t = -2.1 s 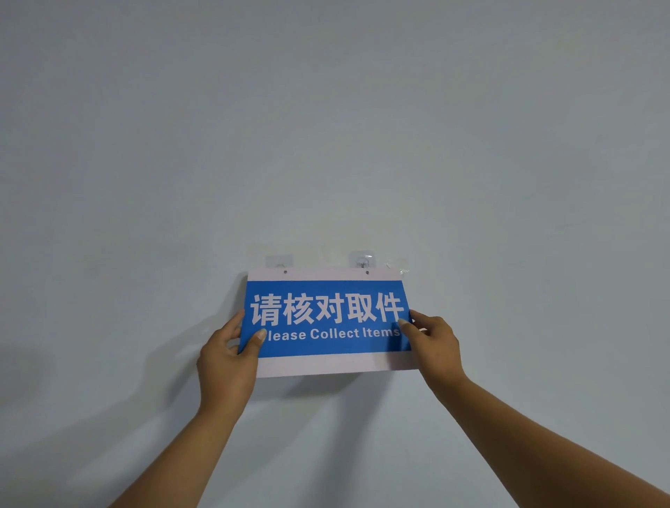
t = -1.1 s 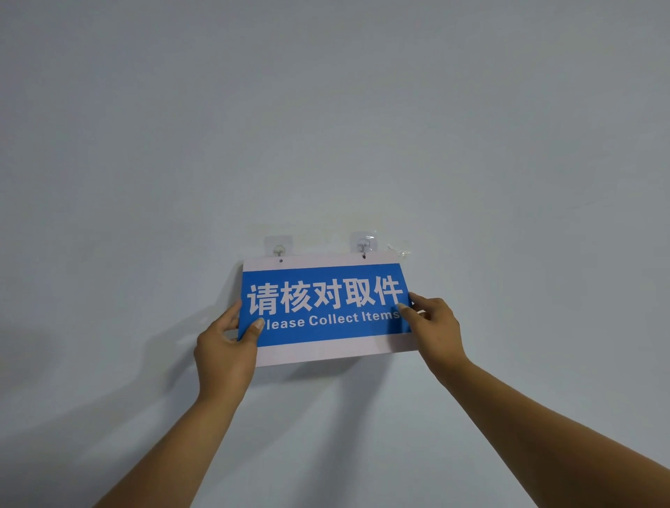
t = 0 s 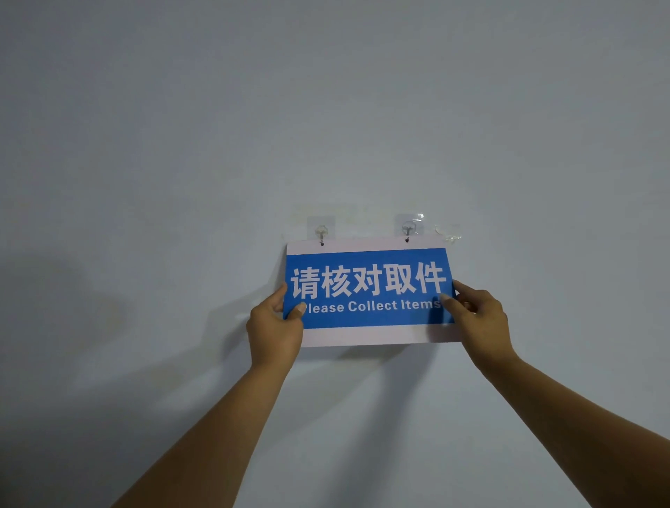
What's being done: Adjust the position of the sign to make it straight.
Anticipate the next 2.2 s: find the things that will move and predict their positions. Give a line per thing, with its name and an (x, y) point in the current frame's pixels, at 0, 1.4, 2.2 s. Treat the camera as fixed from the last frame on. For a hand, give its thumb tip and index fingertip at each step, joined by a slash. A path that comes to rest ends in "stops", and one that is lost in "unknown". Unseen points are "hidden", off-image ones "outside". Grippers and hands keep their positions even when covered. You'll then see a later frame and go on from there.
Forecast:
left hand: (300, 305)/(283, 284) (303, 301)/(289, 292) (300, 309)/(283, 300)
right hand: (445, 293)/(453, 279) (429, 294)/(443, 279) (425, 304)/(446, 283)

